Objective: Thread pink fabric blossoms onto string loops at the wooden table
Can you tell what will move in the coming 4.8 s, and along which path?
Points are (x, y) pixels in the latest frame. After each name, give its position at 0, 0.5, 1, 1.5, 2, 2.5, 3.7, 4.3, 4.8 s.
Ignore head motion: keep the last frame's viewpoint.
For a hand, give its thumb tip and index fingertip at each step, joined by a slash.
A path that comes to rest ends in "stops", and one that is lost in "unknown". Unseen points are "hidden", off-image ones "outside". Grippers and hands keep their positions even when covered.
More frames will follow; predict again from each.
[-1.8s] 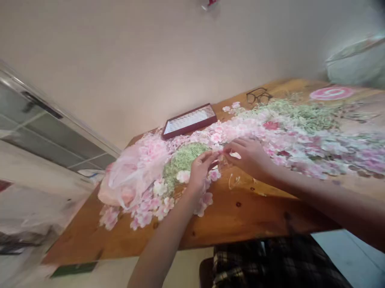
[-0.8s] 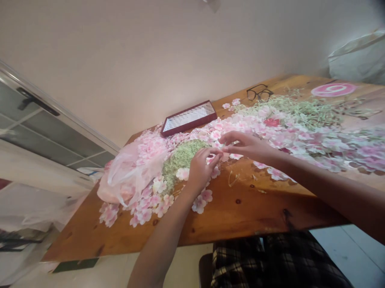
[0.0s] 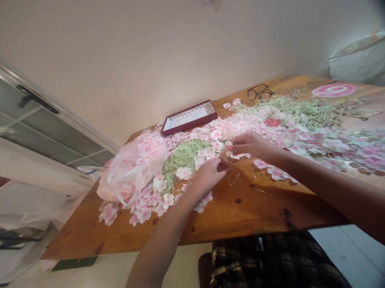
left hand: (232, 169)/(228, 168) (224, 159)/(225, 157) (221, 153)/(221, 153) stops
right hand: (228, 148)/(237, 154) (225, 147)/(233, 154) (227, 148)/(229, 154) (227, 149)/(229, 154) (228, 149)/(230, 155) (227, 152)/(231, 157) (226, 149)/(238, 154) (225, 149)/(236, 156) (225, 151)/(233, 156)

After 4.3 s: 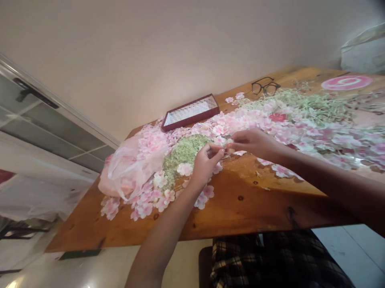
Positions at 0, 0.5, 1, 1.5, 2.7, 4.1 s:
pink fabric blossom on string loop: (229, 147) (228, 148) (229, 148) (229, 151) (242, 167) (242, 167)
left hand: (225, 151)/(222, 150) (225, 151)/(222, 151) (225, 151)/(223, 152) (225, 152)/(224, 151) (218, 149)/(219, 154) (230, 141)/(229, 144)
right hand: (228, 145)/(239, 152) (228, 146)/(236, 152) (227, 147)/(236, 153) (227, 149)/(232, 156) (243, 136)/(247, 137) (236, 140)/(241, 148)

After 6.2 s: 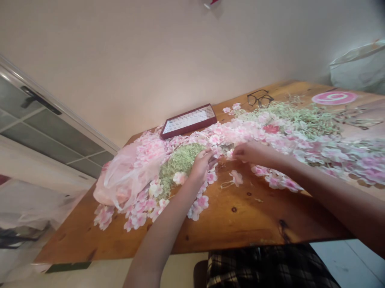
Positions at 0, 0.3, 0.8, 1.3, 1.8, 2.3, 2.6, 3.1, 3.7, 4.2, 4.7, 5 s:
pink fabric blossom: hidden hidden hidden hidden hidden hidden hidden hidden hidden (208, 150) (217, 151) (221, 152)
left hand: (216, 151)/(213, 151) (222, 152)/(220, 151) (222, 151)/(220, 152) (223, 151)/(222, 150) (223, 152)/(222, 152) (224, 152)/(222, 150) (223, 153)/(222, 151) (223, 152)/(219, 152) (208, 147)/(205, 147) (208, 148)/(206, 149) (215, 150)/(214, 151) (221, 150)/(219, 152)
right hand: (234, 156)/(236, 160) (231, 149)/(236, 155) (228, 151)/(231, 156) (228, 149)/(228, 156) (227, 149)/(229, 156) (227, 150)/(229, 156) (228, 150)/(230, 156) (238, 149)/(240, 153) (236, 146)/(234, 149) (227, 146)/(229, 148) (227, 145)/(227, 147) (228, 149)/(228, 149)

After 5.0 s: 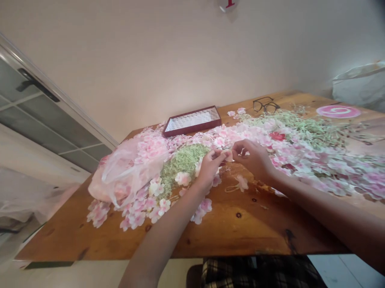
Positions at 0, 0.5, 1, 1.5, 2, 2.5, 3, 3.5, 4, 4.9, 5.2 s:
pink fabric blossom on string loop: (242, 183) (242, 183) (242, 183) (242, 183) (242, 183) (242, 183) (242, 183) (242, 183) (242, 183) (236, 156) (234, 157)
right hand: (236, 153)/(236, 152) (238, 152)/(235, 153) (238, 151)/(237, 152) (237, 149)/(237, 149) (234, 152)/(233, 152) (234, 150)/(233, 151) (232, 148)/(237, 156) (235, 144)/(234, 149) (231, 158)/(234, 162) (236, 147)/(239, 151) (233, 147)/(235, 151)

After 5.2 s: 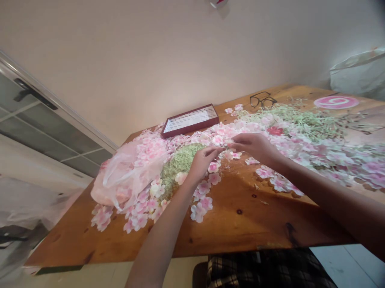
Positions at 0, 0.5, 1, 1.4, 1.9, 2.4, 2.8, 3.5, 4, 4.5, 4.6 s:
pink fabric blossom on string loop: (232, 154) (231, 156) (228, 159) (227, 160) (237, 183) stops
pink fabric blossom: hidden hidden hidden hidden hidden hidden (223, 155) (214, 153) (220, 157) (225, 154) (226, 151)
left hand: (222, 149)/(226, 150) (223, 149)/(227, 149) (224, 152)/(226, 154) (225, 152)/(227, 155) (231, 178)/(232, 178) (226, 155)/(226, 148) (226, 156)/(223, 154) (212, 151)/(211, 151) (223, 153)/(216, 157) (221, 149)/(223, 152) (217, 148)/(220, 150)
right hand: (230, 145)/(232, 149) (230, 145)/(232, 149) (228, 149)/(234, 154) (229, 147)/(230, 151) (234, 153)/(237, 152) (228, 154)/(233, 158) (229, 152)/(231, 158) (238, 160)/(233, 158) (224, 158)/(224, 158) (226, 154)/(232, 159) (227, 153)/(234, 158)

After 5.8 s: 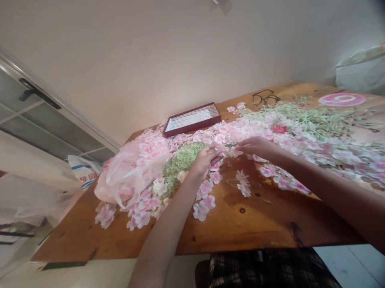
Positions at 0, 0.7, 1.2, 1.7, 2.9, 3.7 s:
pink fabric blossom: (233, 150) (227, 150) (227, 150) (226, 151) (223, 165) (223, 165)
right hand: (236, 148)/(238, 154) (230, 147)/(230, 151) (230, 149)/(238, 157) (231, 150)/(234, 156) (228, 152)/(228, 152) (230, 149)/(229, 153)

